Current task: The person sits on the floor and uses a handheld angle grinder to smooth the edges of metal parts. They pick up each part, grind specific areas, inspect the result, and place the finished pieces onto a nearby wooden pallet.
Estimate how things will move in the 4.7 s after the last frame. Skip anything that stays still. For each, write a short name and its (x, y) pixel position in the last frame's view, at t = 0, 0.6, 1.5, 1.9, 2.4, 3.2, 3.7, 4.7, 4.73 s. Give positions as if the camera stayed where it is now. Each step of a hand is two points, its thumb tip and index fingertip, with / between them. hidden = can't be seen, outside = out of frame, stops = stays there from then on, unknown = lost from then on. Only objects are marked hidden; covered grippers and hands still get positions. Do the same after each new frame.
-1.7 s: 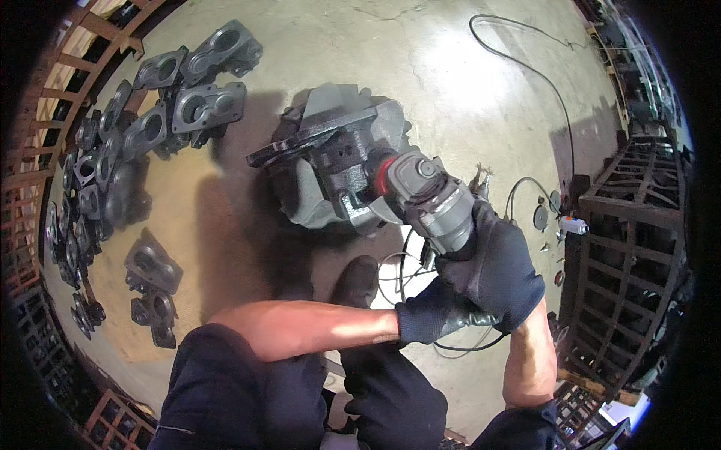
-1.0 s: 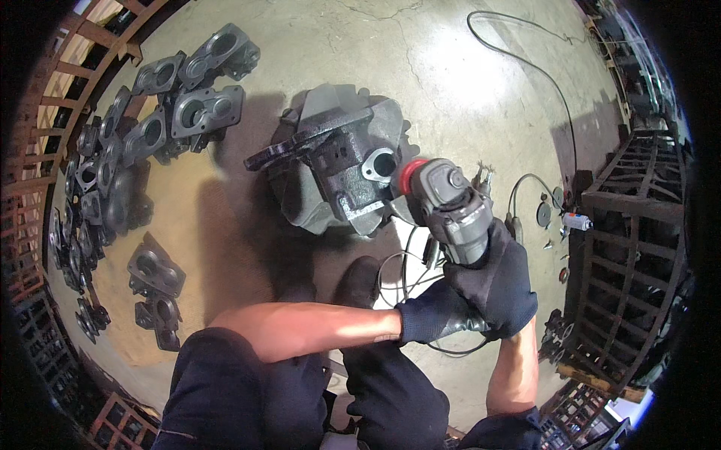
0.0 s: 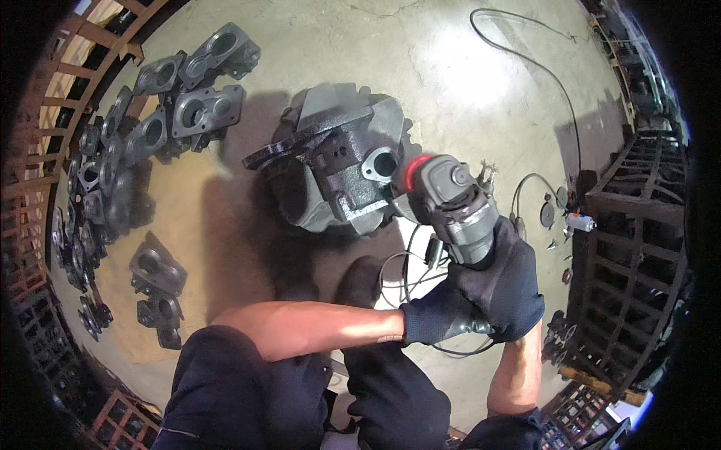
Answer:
angle grinder with red disc: (470, 227) (490, 227) (458, 194) (448, 179) stops
straight black die grinder: (487, 189) (487, 189) (487, 189) (499, 207) (500, 196) hidden (643, 176) (601, 111) (599, 111)
left hand: (491, 315)/(502, 286) (478, 314)/(488, 293) (432, 238)/(418, 219) (438, 221)/(423, 200) (424, 219)/(416, 196) (479, 402)/(454, 385) (398, 330)/(387, 346) (416, 232)/(418, 269) (416, 230)/(418, 266)
right hand: (456, 264)/(472, 225) (471, 251)/(486, 232) (449, 212)/(455, 203) (466, 222)/(480, 224) (469, 225)/(475, 232) (488, 356)/(448, 338) (442, 244)/(385, 244) (443, 193)/(384, 201) (444, 193)/(385, 200)

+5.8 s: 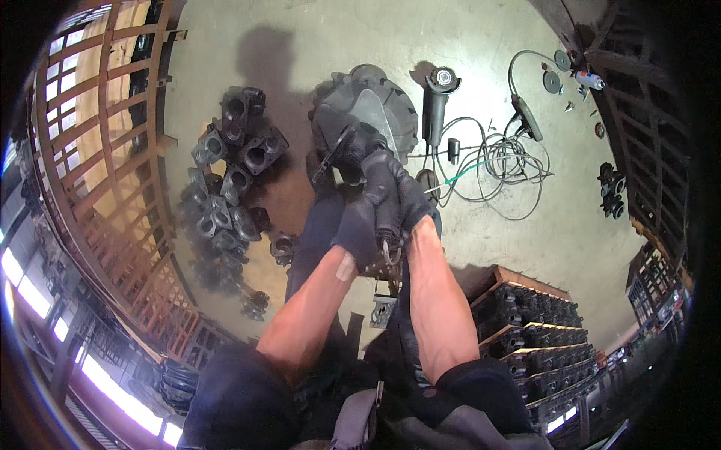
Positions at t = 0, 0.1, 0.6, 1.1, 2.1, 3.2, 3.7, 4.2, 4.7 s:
straight black die grinder: (383, 189) (383, 193) (381, 196) (383, 199) (380, 198) (377, 195) (395, 217) (493, 159) (483, 109)
left hand: (382, 185)/(395, 186) (383, 187)/(393, 189) (385, 201)/(396, 209) (395, 216)/(396, 222) (390, 209)/(398, 216) (383, 193)/(395, 202) (404, 218)/(410, 222) (393, 173)/(381, 156) (341, 132)/(338, 124)
right hand: (394, 161)/(375, 168) (395, 165)/(374, 172) (396, 166)/(371, 176) (397, 167)/(375, 176) (399, 167)/(374, 178) (400, 161)/(380, 167) (417, 176)/(388, 183) (492, 153)/(492, 150) (477, 101)/(490, 105)

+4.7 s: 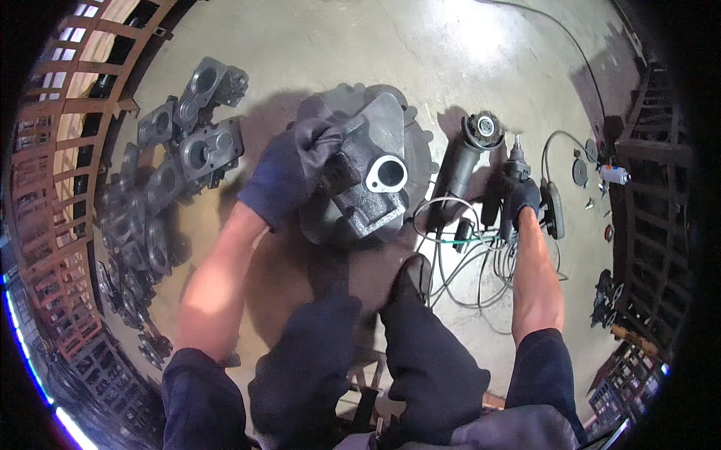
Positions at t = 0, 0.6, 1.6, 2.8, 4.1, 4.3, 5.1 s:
dark cast metal housing with flange: (358, 178) (352, 164) (368, 165) (367, 172) (370, 166) (358, 171) (371, 272)
small black flashlight: (462, 235) (464, 236) (513, 216) (405, 168) (501, 213) (473, 228) (512, 224)
left hand: (333, 137)/(331, 130) (333, 127)/(339, 124) (344, 123)/(338, 123) (351, 124)/(346, 121) (344, 122)/(340, 126) (340, 133)/(340, 132) (343, 232)/(361, 228)
right hand: (504, 179)/(515, 188) (475, 226)/(479, 237) (516, 217)/(529, 197) (403, 184)/(415, 148) (520, 157)/(514, 183) (483, 195)/(480, 211) (480, 292)/(455, 284)

